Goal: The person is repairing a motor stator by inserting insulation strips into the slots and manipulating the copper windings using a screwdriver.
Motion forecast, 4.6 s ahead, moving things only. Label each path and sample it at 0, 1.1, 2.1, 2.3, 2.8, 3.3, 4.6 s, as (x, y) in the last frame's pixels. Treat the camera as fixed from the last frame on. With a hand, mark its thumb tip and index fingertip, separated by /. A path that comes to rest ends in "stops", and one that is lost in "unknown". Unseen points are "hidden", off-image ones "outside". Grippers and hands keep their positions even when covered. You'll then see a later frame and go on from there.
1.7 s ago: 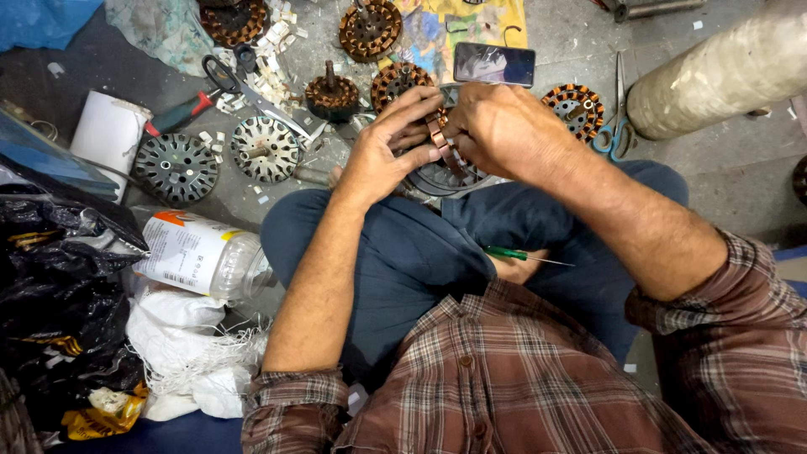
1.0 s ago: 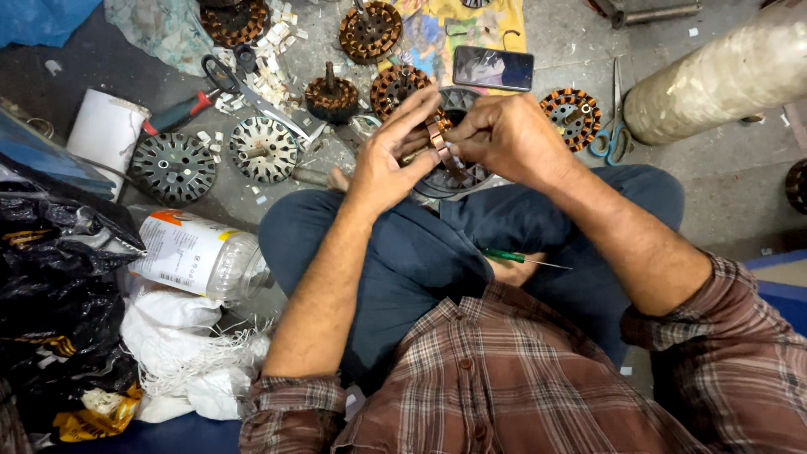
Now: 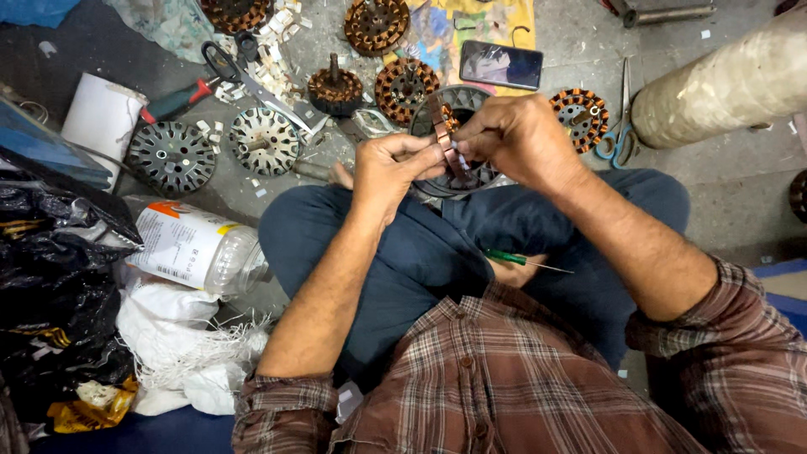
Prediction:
green-handled screwdriver: (516, 259) (498, 259) (550, 155) (531, 153) (504, 138) (518, 171) (482, 201)
left hand: (435, 146)/(439, 141) (425, 166)/(404, 92) (439, 166)/(435, 95) (437, 161)/(436, 101) (437, 159)/(438, 106) (431, 159)/(410, 109) (446, 187)/(432, 138)
right hand: (461, 148)/(459, 138) (514, 255)/(522, 238) (505, 158)/(527, 144) (482, 160)/(511, 142) (462, 151)/(492, 126) (468, 152)/(492, 154) (453, 159)/(461, 166)

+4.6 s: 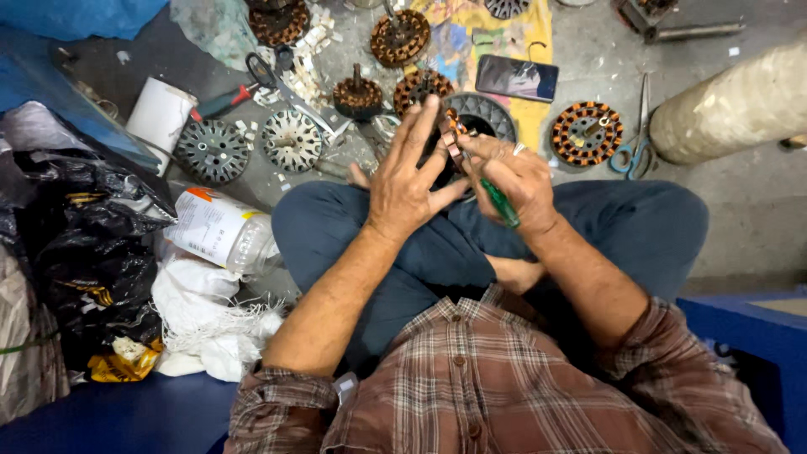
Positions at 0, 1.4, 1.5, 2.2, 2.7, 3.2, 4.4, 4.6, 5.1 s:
green-handled screwdriver: (494, 197) (520, 189) (521, 188) (518, 199) (516, 200) (502, 193) (501, 142) (511, 127) (507, 112)
left hand: (462, 183)/(450, 133) (450, 158)/(443, 121) (449, 157)/(442, 121) (452, 158)/(445, 121) (452, 159)/(444, 127) (451, 159)/(444, 125) (471, 182)/(455, 147) stops
right hand: (470, 155)/(477, 162) (478, 166)/(500, 166) (481, 165)/(503, 164) (481, 169)/(507, 171) (476, 168)/(498, 170) (480, 167)/(488, 163) (472, 145)/(485, 127) (473, 138)/(492, 119) (470, 136)/(490, 112)

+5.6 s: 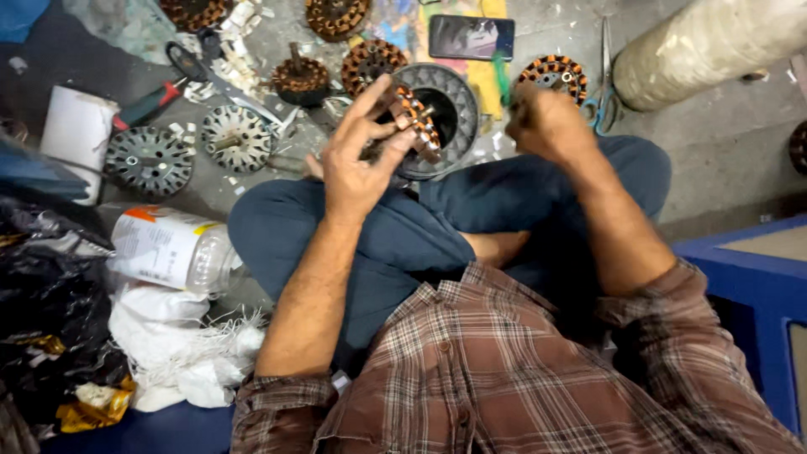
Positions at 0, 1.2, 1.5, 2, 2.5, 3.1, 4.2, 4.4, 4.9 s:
copper-wound motor stator with shaft: (414, 122) (413, 123) (413, 123) (413, 123) (413, 123) (426, 111) stops
green-handled screwdriver: (503, 83) (496, 114) (496, 114) (496, 114) (496, 114) hidden hidden hidden hidden
small white insulation strip: hidden hidden hidden (446, 218) (444, 196) (442, 118) stops
left hand: (410, 135)/(395, 127) (422, 191)/(420, 183) (442, 224)/(451, 219) (441, 223)/(439, 214) (440, 201)/(439, 194) (422, 137)/(407, 73) stops
right hand: (513, 125)/(517, 106) (482, 176)/(489, 165) (466, 225)/(462, 215) (456, 222)/(453, 211) (465, 210)/(460, 195) (452, 129)/(451, 109) (444, 130)/(449, 120) stops

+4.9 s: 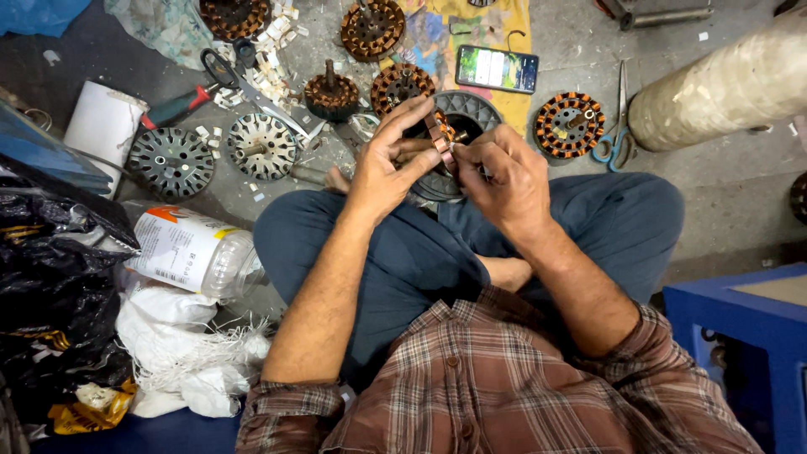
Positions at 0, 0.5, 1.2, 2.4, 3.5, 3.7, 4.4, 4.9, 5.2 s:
copper-wound motor stator with shaft: (443, 140) (444, 146) (447, 147) (443, 156) (441, 155) (433, 153) (465, 139) (453, 153) (449, 151)
green-handled screwdriver: hidden hidden hidden hidden (511, 146) (504, 144) (500, 145) (517, 117) (555, 126)
left hand: (437, 156)/(429, 104) (436, 154)/(431, 105) (437, 154)/(433, 107) (428, 154)/(430, 147) (424, 159)/(395, 99) (452, 199)/(413, 86) (487, 186)/(446, 74) (467, 201)/(446, 90) (466, 204)/(437, 93)
right hand: (461, 161)/(465, 153) (465, 161)/(463, 146) (460, 153)/(465, 145) (455, 153)/(452, 143) (520, 167)/(532, 152) (522, 162)/(527, 150) (513, 163)/(524, 150) (515, 144)/(523, 132) (522, 143)/(540, 124)

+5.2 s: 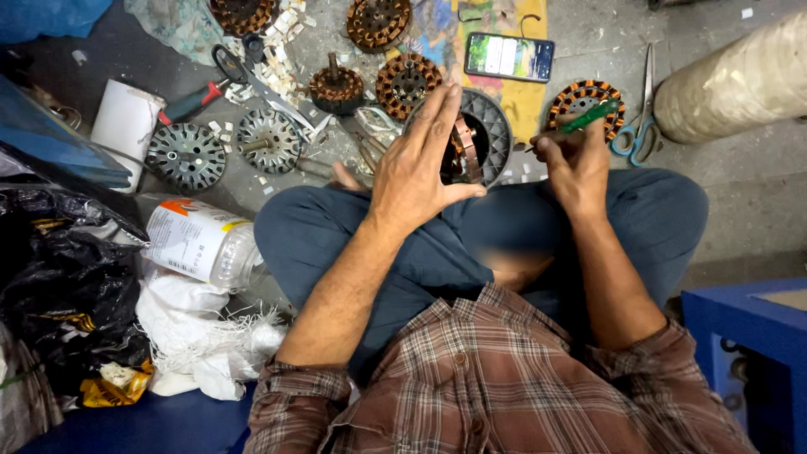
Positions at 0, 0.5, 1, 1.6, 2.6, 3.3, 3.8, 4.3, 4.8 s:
copper-wound motor stator with shaft: (464, 149) (480, 145) (478, 145) (479, 147) (454, 150) (456, 147) (458, 146) (455, 144) (452, 149)
green-handled screwdriver: (580, 121) (561, 182) (537, 178) (520, 177) (514, 177) (541, 149) (529, 166) (517, 157) (552, 130)
left hand: (481, 202)/(452, 89) (473, 178)/(473, 83) (472, 170)/(475, 82) (473, 172)/(478, 82) (447, 167)/(446, 116) (446, 155)/(446, 99) (446, 147)/(447, 93) (440, 150)/(444, 97) (434, 156)/(438, 105)
right hand: (544, 138)/(564, 119) (514, 180)/(541, 163) (499, 166)/(530, 158) (491, 170)/(510, 160) (480, 166)/(509, 155) (490, 158)/(528, 136) (488, 154)/(514, 152) (486, 148)/(503, 141) (497, 144)/(507, 135)

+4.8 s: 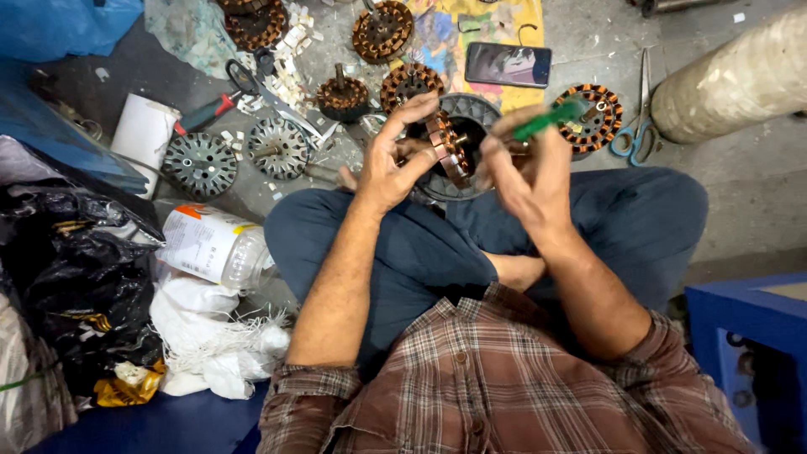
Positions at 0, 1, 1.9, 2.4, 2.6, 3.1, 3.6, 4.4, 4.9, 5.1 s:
green-handled screwdriver: (540, 124) (527, 108) (486, 200) (490, 190) (513, 165) (486, 117) (499, 96) (494, 90) (544, 145) (539, 153)
left hand: (430, 155)/(432, 106) (424, 145)/(426, 103) (454, 182)/(440, 145) (460, 181)/(445, 147) (465, 182)/(441, 155) (470, 185)/(446, 149) (470, 186)/(445, 153) (470, 185)/(443, 154) (468, 194)/(424, 122) (471, 202)/(428, 106)
right hand: (487, 139)/(498, 130) (483, 117)/(487, 111) (458, 166)/(471, 170) (461, 161)/(474, 164) (475, 147)/(489, 142) (462, 134)/(478, 102) (463, 127)/(484, 83) (465, 128)/(481, 90) (567, 169)/(561, 154) (566, 169)/(560, 156)

